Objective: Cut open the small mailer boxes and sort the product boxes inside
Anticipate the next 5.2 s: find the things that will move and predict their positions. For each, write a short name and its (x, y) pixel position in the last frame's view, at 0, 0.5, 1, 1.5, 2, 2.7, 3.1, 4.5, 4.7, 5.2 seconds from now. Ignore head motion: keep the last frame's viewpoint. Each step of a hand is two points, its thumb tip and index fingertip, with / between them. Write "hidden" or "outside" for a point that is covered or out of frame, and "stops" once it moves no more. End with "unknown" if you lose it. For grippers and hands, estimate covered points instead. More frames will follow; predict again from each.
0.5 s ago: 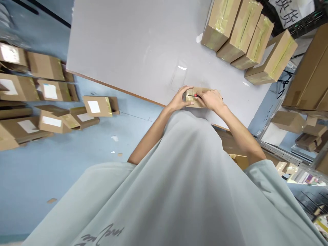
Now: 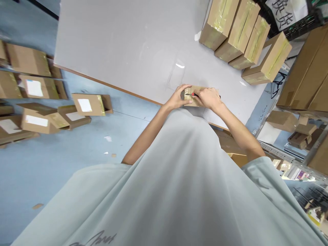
small taped cardboard mailer box: (196, 96) (198, 97) (201, 98) (194, 97) (184, 95) (184, 95) (184, 94) (194, 90) (201, 95) (202, 94)
red and black utility knife: (198, 96) (203, 97) (230, 102) (222, 103) (214, 107) (212, 107) (211, 106) (216, 101) (220, 101) (205, 102)
left hand: (194, 103)/(192, 86) (193, 104)/(191, 87) (193, 103)/(191, 87) (186, 100)/(184, 85) (182, 87)/(172, 78) (182, 87)/(172, 78) (182, 88)/(172, 79) (178, 85)/(175, 78) (188, 92)/(187, 89) (190, 88)/(186, 86)
right hand: (193, 96)/(196, 94) (193, 95)/(192, 98) (220, 98)/(220, 102) (213, 102)/(212, 102) (207, 104)/(205, 104) (204, 104)/(203, 105) (206, 104)/(202, 104) (214, 98)/(207, 99) (218, 99)/(216, 96) (202, 106)/(203, 95)

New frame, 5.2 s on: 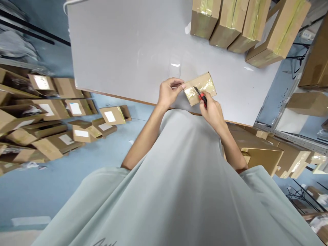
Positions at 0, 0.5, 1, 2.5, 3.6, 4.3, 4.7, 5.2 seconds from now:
small taped cardboard mailer box: (199, 89) (200, 89) (201, 90) (204, 92) (206, 97) stops
red and black utility knife: (202, 97) (192, 99) (191, 101) (203, 113) (222, 103) (219, 101) stops
left hand: (186, 85)/(182, 83) (187, 86)/(183, 84) (187, 86)/(184, 86) (189, 88)/(189, 88) (211, 99)/(213, 95) (213, 108)/(215, 97) (212, 108)/(214, 97) (210, 110)/(213, 99)
right hand: (199, 101)/(200, 89) (191, 102)/(190, 91) (192, 102)/(188, 94) (204, 115)/(201, 109) (221, 102)/(217, 101) (219, 102)/(218, 96) (218, 101)/(217, 99) (219, 105)/(216, 104)

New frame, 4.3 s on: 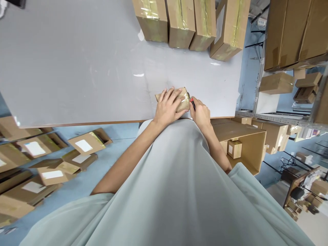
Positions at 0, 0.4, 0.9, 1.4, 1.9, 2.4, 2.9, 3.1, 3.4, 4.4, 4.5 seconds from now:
small taped cardboard mailer box: (177, 100) (176, 101) (177, 101) (177, 102) (178, 105) (168, 106) (167, 100) (170, 99) stops
red and black utility knife: (193, 103) (190, 101) (191, 100) (192, 104) (193, 112) (192, 107) (191, 105) (192, 95) (169, 100) (202, 94) (206, 94)
left hand: (188, 111)/(187, 99) (188, 111)/(187, 99) (187, 113)/(187, 101) (188, 113)/(186, 102) (189, 115)/(185, 102) (167, 118)/(161, 103) (157, 109)/(150, 98) (160, 107)/(151, 94) (160, 108)/(153, 91) stops
right hand: (192, 104)/(191, 97) (191, 102)/(191, 101) (193, 107)/(191, 106) (194, 108)/(191, 107) (194, 114)/(193, 113) (189, 101)/(187, 106) (187, 99)/(187, 107) (188, 96)/(189, 95) (166, 102)/(169, 100) (193, 94)/(192, 96) (198, 94)/(197, 95)

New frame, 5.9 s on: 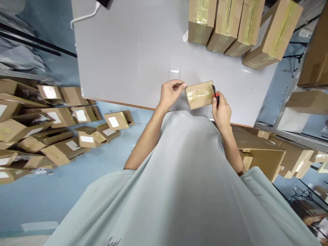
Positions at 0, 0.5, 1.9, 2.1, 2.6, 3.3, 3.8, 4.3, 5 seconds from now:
red and black utility knife: (216, 97) (195, 98) (190, 107) (190, 110) (190, 108) (218, 98) (216, 95) (216, 99) (220, 105)
left hand: (186, 84)/(186, 86) (187, 86)/(187, 87) (188, 90)/(190, 91) (189, 91)/(191, 92) (191, 91)/(190, 90) (209, 102)/(211, 95) (207, 106)/(210, 95) stops
right hand: (214, 98)/(216, 91) (194, 101)/(192, 94) (190, 108)/(191, 107) (189, 111)/(192, 108) (193, 112)/(192, 113) (218, 100)/(217, 92) (215, 99)/(216, 92) (216, 100)/(216, 98) (221, 106)/(220, 104)

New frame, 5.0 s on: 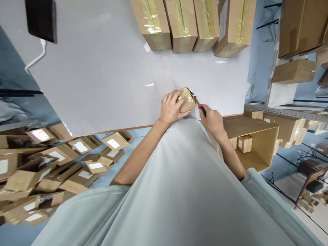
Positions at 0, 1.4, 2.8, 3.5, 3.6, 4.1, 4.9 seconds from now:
small taped cardboard mailer box: (183, 101) (164, 101) (170, 102) (172, 101) (173, 101) (166, 103) (166, 103)
red and black utility knife: (201, 108) (210, 102) stops
crumpled white paper wad: hidden hidden (158, 102) (169, 98) (172, 98) (148, 95) (131, 112)
crumpled white paper wad: hidden hidden (162, 104) (162, 104) (169, 104) (143, 100) (135, 74)
left hand: (191, 112)/(189, 101) (172, 113)/(165, 86) (160, 116)/(156, 114) (172, 103)/(164, 94) (169, 105)/(168, 95) (136, 104)/(140, 95) (162, 109)/(169, 98)
right hand: (202, 109)/(202, 106) (177, 96)/(180, 93) (195, 100)/(192, 94) (181, 107)/(181, 98) (178, 107)/(176, 96) (142, 102)/(136, 93) (185, 101)/(181, 98)

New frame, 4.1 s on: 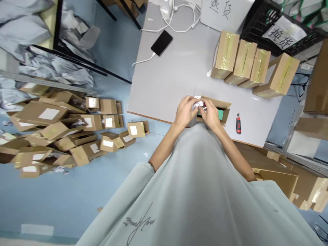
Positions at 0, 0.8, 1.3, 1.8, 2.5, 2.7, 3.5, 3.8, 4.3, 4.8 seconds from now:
green and pink product box: (215, 113) (213, 114) (211, 113) (211, 113) (227, 95) (235, 79) (233, 73) (226, 78) (236, 83) (236, 80)
crumpled white paper wad: (197, 104) (172, 111) stops
crumpled white paper wad: (202, 105) (192, 88) stops
left hand: (195, 107)/(200, 102) (206, 116)/(214, 110) (199, 116)/(205, 106) (198, 113)/(205, 108) (208, 107)/(208, 95) (215, 97)/(213, 90) (210, 95)/(202, 83) (204, 99)/(198, 87) (213, 106)/(204, 95) (219, 106)/(208, 98)
right hand: (200, 106)/(197, 100) (222, 117)/(219, 114) (218, 119)/(217, 112) (219, 119)/(217, 114) (248, 99)/(253, 86) (268, 62)/(264, 49) (253, 50)/(260, 38) (249, 53)/(254, 43) (255, 61)/(264, 48) (256, 64)/(277, 45)

